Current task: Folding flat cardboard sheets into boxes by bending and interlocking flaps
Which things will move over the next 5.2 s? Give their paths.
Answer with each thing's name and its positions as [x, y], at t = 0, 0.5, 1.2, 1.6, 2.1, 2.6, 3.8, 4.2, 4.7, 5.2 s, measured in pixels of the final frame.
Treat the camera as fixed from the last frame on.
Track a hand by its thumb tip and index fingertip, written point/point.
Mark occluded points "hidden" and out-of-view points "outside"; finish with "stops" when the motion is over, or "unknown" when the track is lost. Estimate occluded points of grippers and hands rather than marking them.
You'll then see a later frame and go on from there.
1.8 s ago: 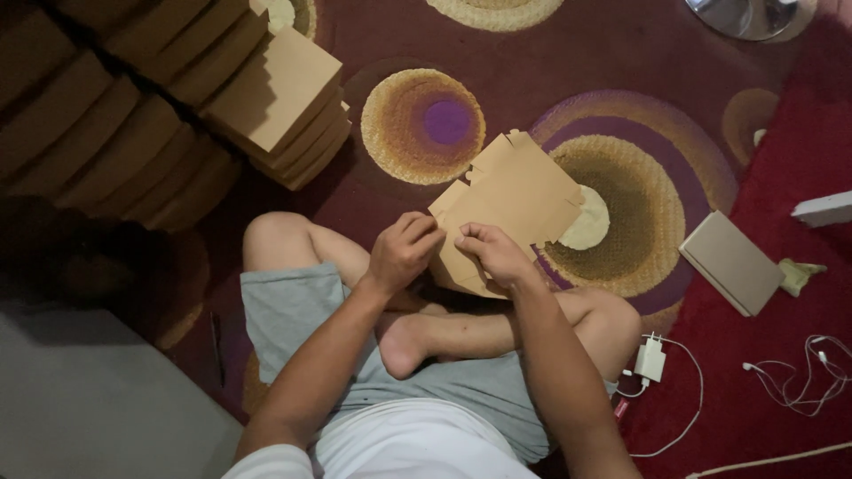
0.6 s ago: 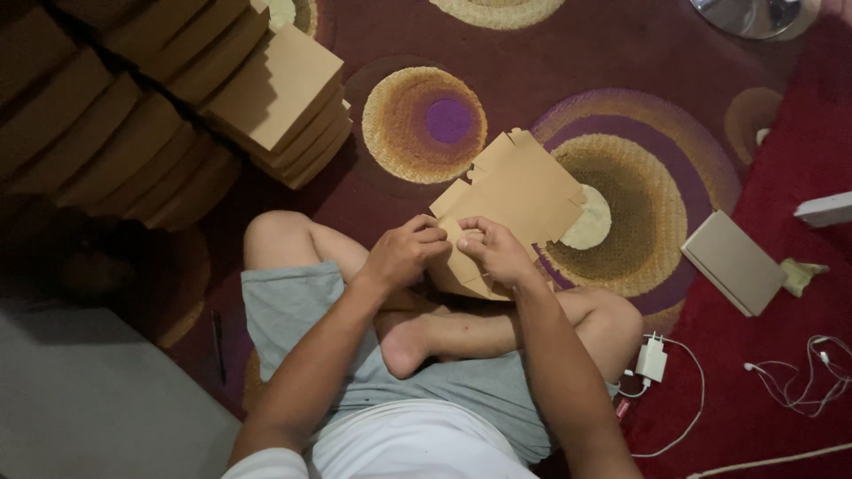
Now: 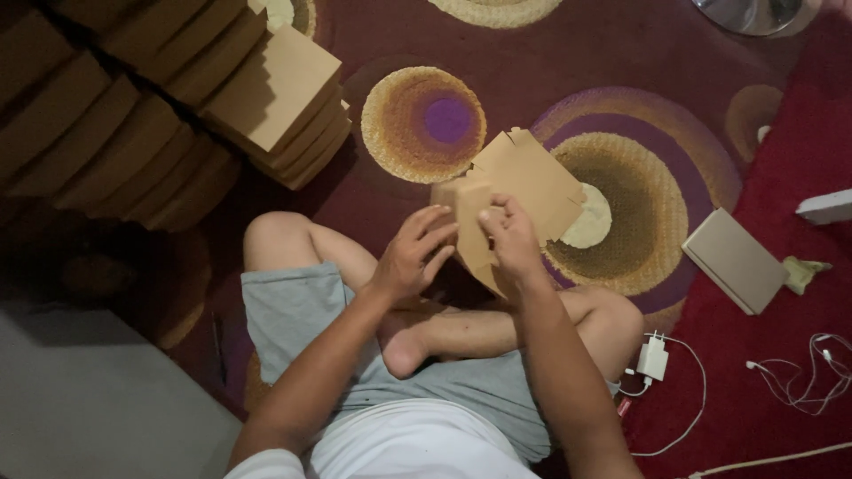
brown cardboard box: [473, 233] [475, 217] [476, 219] [472, 221] [474, 217] [480, 222] [476, 224] [478, 221] [455, 213] [451, 246]
left hand: [451, 247]/[459, 227] [468, 256]/[467, 222] [466, 256]/[468, 225] [455, 259]/[461, 226] [458, 240]/[451, 230] [459, 222]/[444, 222] [463, 226]/[463, 210] [477, 264]/[467, 218] [421, 220]/[404, 189] [424, 229]/[428, 198]
right hand: [476, 216]/[482, 200] [497, 209]/[502, 194] [488, 218]/[500, 195] [485, 219]/[499, 195] [480, 223]/[491, 197] [477, 226]/[485, 196] [472, 225]/[478, 200] [473, 217]/[483, 197] [481, 227]/[478, 216] [494, 233]/[501, 190]

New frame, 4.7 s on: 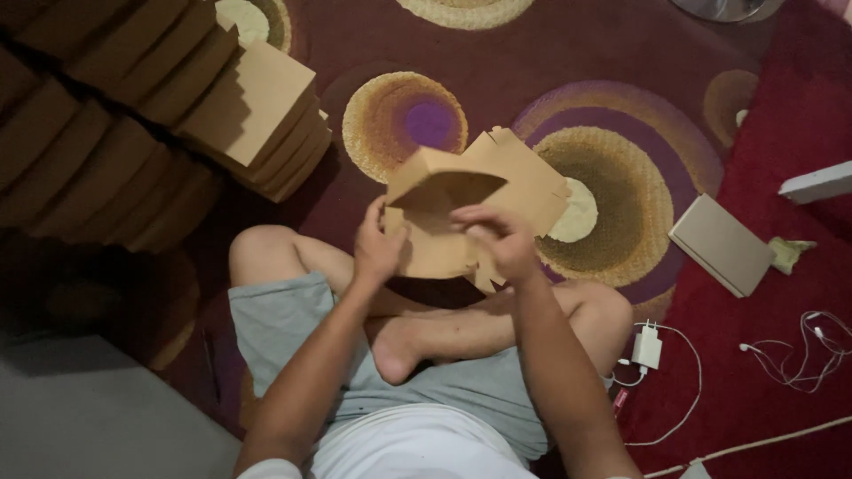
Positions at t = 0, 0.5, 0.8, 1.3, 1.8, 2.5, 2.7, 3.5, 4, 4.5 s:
brown cardboard box: [439, 217] [437, 250] [451, 220] [436, 208] [450, 207] [439, 192] [440, 186] [419, 186] stops
left hand: [407, 226]/[388, 196] [409, 235]/[412, 203] [396, 256]/[393, 193] [385, 227]/[363, 198] [406, 223]/[406, 207] [405, 220]/[375, 187] [428, 229]/[399, 188] [424, 237]/[381, 182] [428, 237]/[385, 186] [430, 234]/[392, 191]
right hand: [465, 229]/[461, 219] [479, 234]/[483, 191] [509, 201]/[506, 183] [507, 198]/[505, 182] [534, 191]/[523, 190] [479, 209]/[499, 170] [457, 219]/[478, 179] [450, 238]/[441, 221] [446, 233]/[440, 216] [439, 233]/[432, 213]

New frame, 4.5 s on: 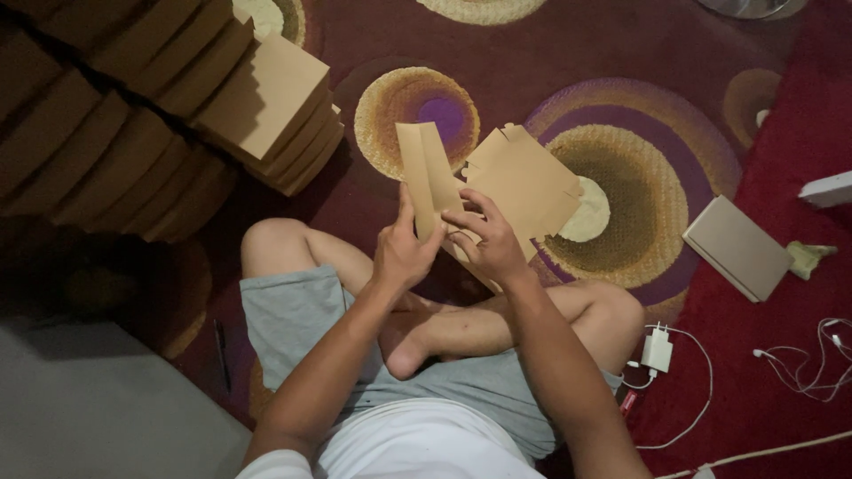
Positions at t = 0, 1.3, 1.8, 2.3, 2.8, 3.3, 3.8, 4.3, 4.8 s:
brown cardboard box: [429, 180] [380, 168] [257, 71] [260, 68] [251, 75] stops
left hand: [440, 230]/[403, 187] [373, 220]/[352, 167] [253, 121]/[260, 85] [274, 141]/[262, 113] [420, 198]/[424, 177] [447, 233]/[437, 199] [434, 215]/[438, 213] [431, 220]/[431, 215] [431, 217]/[431, 203]
right hand: [448, 229]/[443, 209] [423, 269]/[411, 219] [426, 276]/[411, 249] [512, 228]/[494, 201] [566, 220]/[587, 218] [552, 212]/[584, 209] [561, 201]/[592, 193] [561, 209]/[574, 207] [581, 193]/[598, 182]

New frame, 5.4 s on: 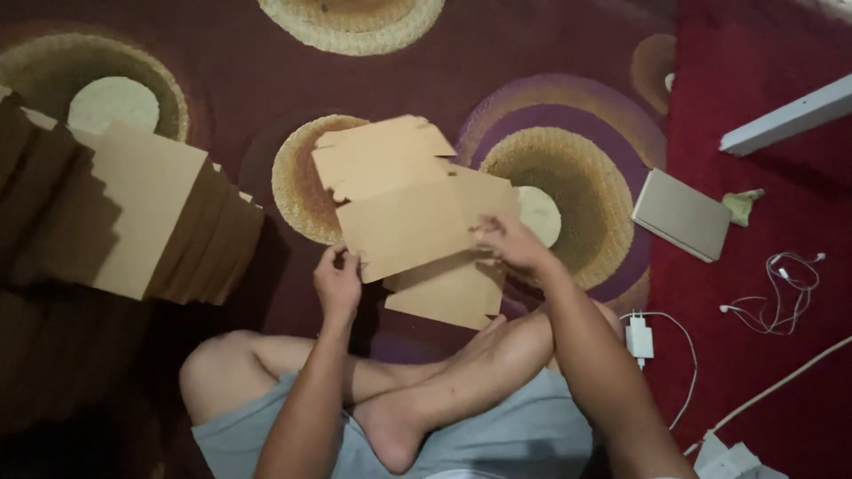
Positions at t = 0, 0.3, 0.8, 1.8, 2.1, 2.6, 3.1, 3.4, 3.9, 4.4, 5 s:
die-cut brown cardboard sheet: [397, 196] [394, 189] [397, 190] [402, 193] [401, 194] [398, 193] [398, 195] [400, 197] [390, 222] [362, 272] [368, 255]
left hand: [351, 255]/[346, 244] [365, 254]/[355, 241] [371, 253]/[359, 245] [374, 265]/[360, 249] [386, 268]/[378, 253] [389, 268]/[390, 265] [382, 267]/[380, 261] [369, 265]/[367, 255] [391, 275]/[397, 254] [435, 329]/[434, 323] [421, 310]/[417, 315]
right hand: [467, 239]/[475, 220] [477, 251]/[477, 230] [479, 240]/[482, 221] [466, 259]/[463, 239] [456, 262]/[452, 246] [455, 263]/[448, 248] [457, 259]/[451, 237] [468, 243]/[463, 233] [433, 280]/[431, 249] [425, 284]/[422, 273] [431, 287]/[425, 272]

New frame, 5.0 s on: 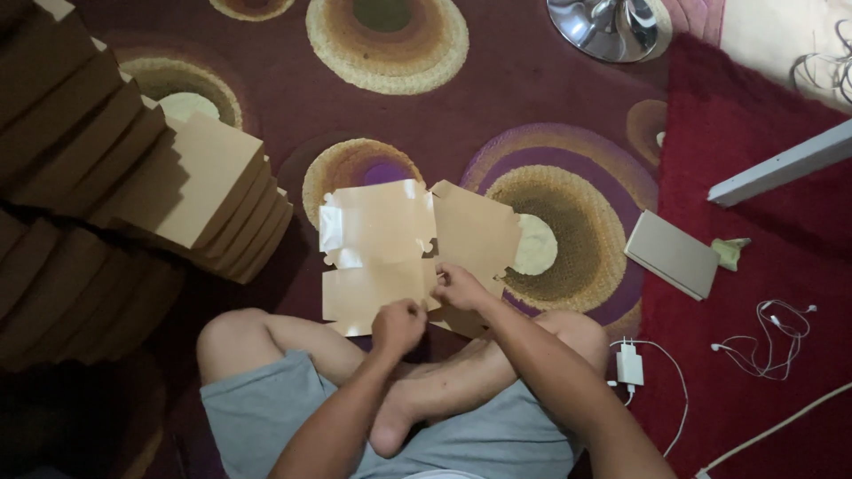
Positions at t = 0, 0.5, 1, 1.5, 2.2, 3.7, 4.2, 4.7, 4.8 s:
die-cut brown cardboard sheet: [378, 258] [370, 248] [365, 246] [363, 241] [361, 242] [363, 250] [359, 247] stops
left hand: [421, 311]/[417, 317] [418, 303]/[420, 305] [420, 300]/[419, 297] [422, 294]/[419, 293] [421, 293]/[420, 290] [423, 302]/[419, 295] [426, 301]/[418, 291] [426, 295]/[420, 288] [426, 293]/[420, 285]
right hand: [432, 295]/[428, 281] [428, 303]/[418, 275] [429, 298]/[415, 271] [428, 292]/[417, 266] [426, 292]/[416, 263] [423, 300]/[415, 273] [425, 298]/[415, 269] stops

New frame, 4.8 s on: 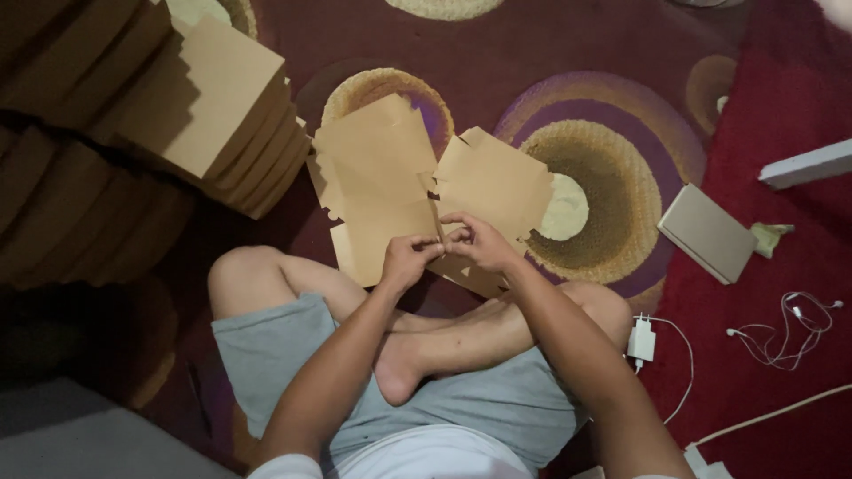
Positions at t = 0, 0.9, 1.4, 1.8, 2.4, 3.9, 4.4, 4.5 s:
die-cut brown cardboard sheet: [375, 188] [387, 201] [389, 200] [395, 200] [398, 202] [430, 173] [441, 166] [456, 156]
left hand: [445, 250]/[439, 240] [436, 248]/[437, 242] [448, 251]/[448, 245] [445, 252]/[450, 246] [451, 255]/[451, 249] [427, 248]/[424, 253] [429, 241]/[425, 227] [432, 239]/[431, 231]
right hand: [446, 251]/[440, 220] [443, 251]/[443, 241] [445, 252]/[446, 240] [444, 256]/[447, 238] [444, 242]/[450, 240] [453, 255]/[448, 248] [442, 248]/[444, 240] [446, 247]/[448, 238]

